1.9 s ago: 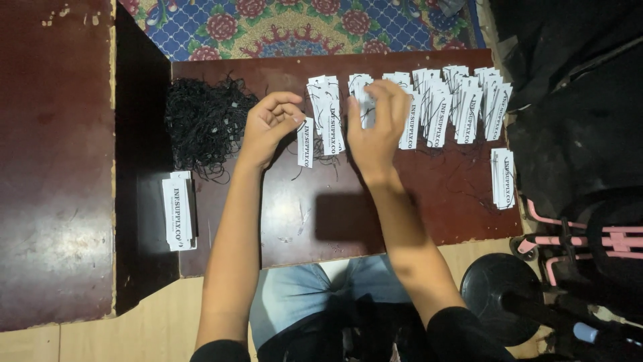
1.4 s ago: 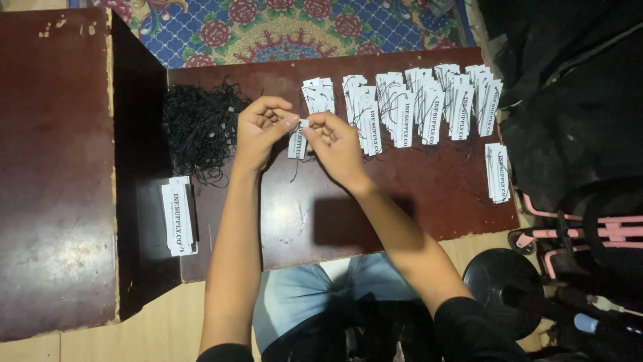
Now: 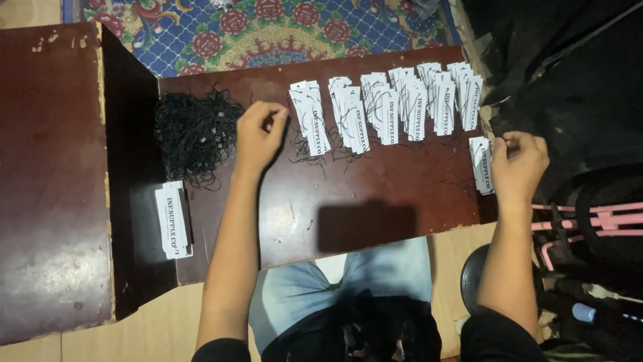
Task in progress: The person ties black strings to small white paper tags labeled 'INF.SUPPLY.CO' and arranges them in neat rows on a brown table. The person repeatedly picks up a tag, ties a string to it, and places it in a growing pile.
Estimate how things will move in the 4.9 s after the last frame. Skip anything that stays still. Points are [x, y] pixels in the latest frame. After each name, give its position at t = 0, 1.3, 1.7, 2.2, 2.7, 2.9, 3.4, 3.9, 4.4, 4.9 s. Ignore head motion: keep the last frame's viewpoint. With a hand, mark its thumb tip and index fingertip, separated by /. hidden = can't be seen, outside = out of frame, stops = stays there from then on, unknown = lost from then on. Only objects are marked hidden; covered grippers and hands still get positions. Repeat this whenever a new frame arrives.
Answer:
left hand: [284, 111]/[287, 115] [290, 126]/[292, 102] [293, 126]/[294, 104] [292, 127]/[293, 103] [284, 122]/[294, 108] [285, 123]/[297, 109] [281, 128]/[282, 94] [286, 126]/[285, 91] [292, 120]/[289, 122] [223, 100]/[223, 96]
right hand: [503, 142]/[505, 136] [296, 118]/[317, 127] [296, 119]/[316, 128] [295, 115]/[317, 122] [296, 112]/[318, 109] [295, 113]/[318, 106] [296, 114]/[320, 113] [293, 115]/[315, 115] [315, 111]/[323, 121] [254, 161]/[259, 162]

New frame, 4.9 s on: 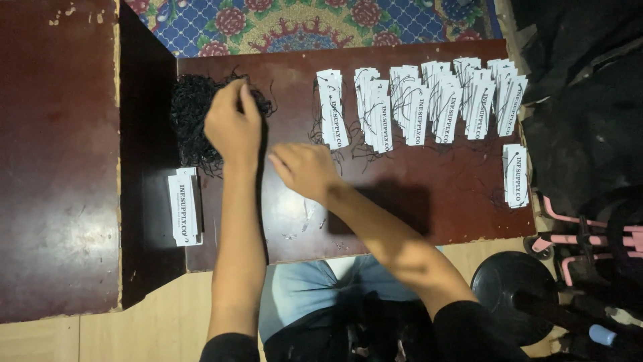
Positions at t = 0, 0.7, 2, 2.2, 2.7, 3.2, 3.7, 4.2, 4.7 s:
thin black string: hidden hidden hidden hidden [262, 120] [248, 101] [223, 92] [225, 94] [277, 131]
left hand: [244, 88]/[243, 84] [245, 121]/[241, 122] [255, 130]/[261, 126] [252, 128]/[259, 118] [257, 122]/[257, 117] [250, 95]/[242, 95] [217, 87]/[220, 81] [215, 89]/[215, 76] [275, 129]/[270, 121]
right hand: [272, 155]/[276, 156] [271, 154]/[274, 158] [269, 157]/[271, 159] [270, 157]/[272, 159] [270, 157]/[271, 159] [274, 148]/[271, 141] [274, 144]/[274, 136] [274, 147]/[271, 138] [275, 149]/[266, 135]

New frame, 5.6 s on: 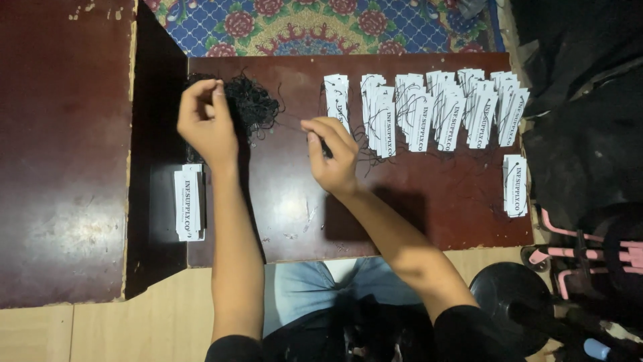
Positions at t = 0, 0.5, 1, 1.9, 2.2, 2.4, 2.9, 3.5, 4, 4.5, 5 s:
white paper tag: [188, 205] [188, 205] [188, 205] [188, 205] [188, 205] [188, 205] [187, 208] [215, 202] [290, 149] [302, 139] [305, 134]
thin black string: [273, 114] [300, 127] [296, 127] [286, 122] [286, 114] [278, 106] [276, 104] [276, 103] [282, 105] [285, 119] [288, 119]
left hand: [216, 88]/[215, 83] [295, 125]/[305, 122] [293, 132]/[303, 129] [280, 109]/[285, 112] [267, 104]/[273, 108] [263, 91]/[268, 95] [272, 93]/[271, 96] [261, 87]/[265, 89] [273, 97]/[277, 97] [288, 115]/[291, 114] [292, 118]/[296, 114]
right hand: [313, 130]/[300, 123] [305, 130]/[300, 126] [299, 131]/[294, 129] [292, 142]/[289, 138] [269, 159]/[267, 155] [231, 184]/[230, 177] [183, 208]/[183, 170] [213, 199]/[208, 191] [290, 139]/[294, 114] [299, 129]/[306, 115] [304, 125]/[306, 112]

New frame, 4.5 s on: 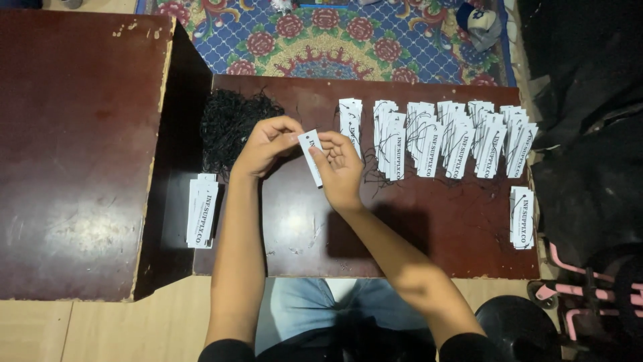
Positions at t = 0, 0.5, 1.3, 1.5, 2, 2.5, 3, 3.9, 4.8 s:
white paper tag: [314, 157] [318, 152] [314, 158] [316, 164] [306, 143] [288, 121] [283, 116] [312, 136] [318, 144]
thin black string: [300, 137] [304, 137] [308, 140] [311, 141] [308, 138] [286, 152] [282, 142] [313, 134] [319, 139]
left hand: [303, 134]/[306, 133] [307, 137]/[311, 133] [311, 142]/[313, 137] [311, 141]/[316, 141] [301, 125]/[303, 124] [268, 101]/[273, 99] [271, 99]/[272, 98] [309, 121]/[310, 121] [302, 115]/[311, 125]
right hand: [313, 148]/[320, 134] [318, 144]/[321, 131] [313, 145]/[311, 138] [316, 143]/[314, 142] [317, 149]/[314, 155] [288, 190]/[292, 196] [287, 176]/[283, 178] [319, 145]/[315, 142] [330, 140]/[326, 144]

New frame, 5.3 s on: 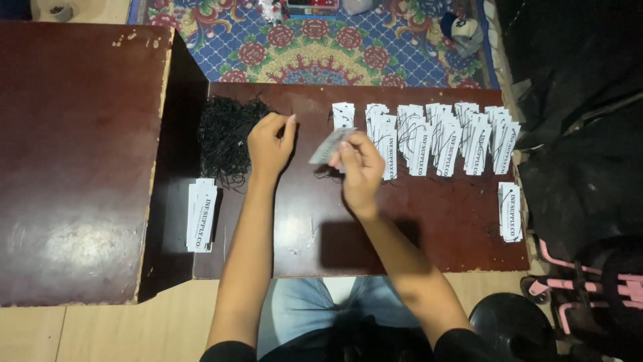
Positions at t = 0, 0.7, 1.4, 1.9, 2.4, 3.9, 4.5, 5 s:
white paper tag: [331, 147] [523, 209] [510, 208] stops
thin black string: [343, 141] [531, 207] hidden hidden hidden [508, 208] stops
thin black string: hidden hidden hidden hidden hidden [286, 113] [310, 143] [299, 140]
left hand: [293, 117]/[294, 128] [297, 127]/[290, 122] [291, 124]/[290, 123] [291, 124]/[291, 124] [288, 123]/[289, 120] [279, 109]/[277, 114] [313, 138]/[311, 128] [289, 117]/[281, 98]
right hand: [346, 143]/[337, 144] [537, 208]/[530, 207] [527, 201]/[535, 196] [504, 197]/[525, 193] [508, 185]/[535, 176] [283, 180]/[283, 179] [298, 158]/[295, 154] [307, 157]/[304, 163]

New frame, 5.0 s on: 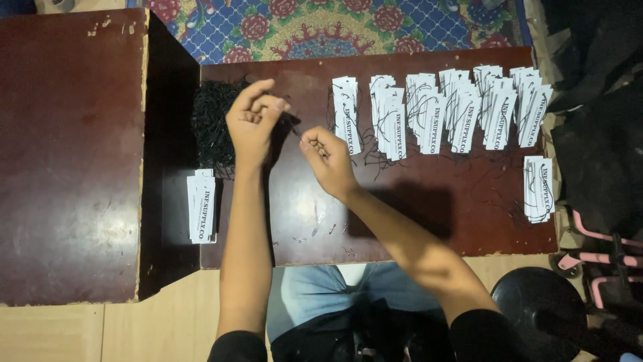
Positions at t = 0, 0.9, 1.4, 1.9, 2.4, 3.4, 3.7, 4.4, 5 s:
white paper tag: [202, 208] [202, 208] [202, 208] [200, 210] [198, 214] [315, 131] [318, 131] [321, 131] [318, 136]
thin black string: [294, 125] [267, 148] [267, 119] [278, 117] [276, 119] [298, 116] [300, 116] [303, 117] [310, 118]
left hand: [282, 100]/[271, 80] [237, 90]/[223, 78] [256, 89]/[254, 84] [269, 96]/[271, 94] [267, 96]/[269, 94] [300, 112]/[303, 106] [304, 117]/[307, 110] [307, 120]/[310, 115] [307, 117]/[312, 118]
right hand: [305, 143]/[302, 150] [284, 177]/[294, 185] [266, 171]/[268, 164] [203, 214]/[213, 188] [186, 200]/[191, 189] [312, 121]/[314, 106] [314, 122]/[315, 107] [317, 123]/[314, 112] [317, 118]/[315, 123]

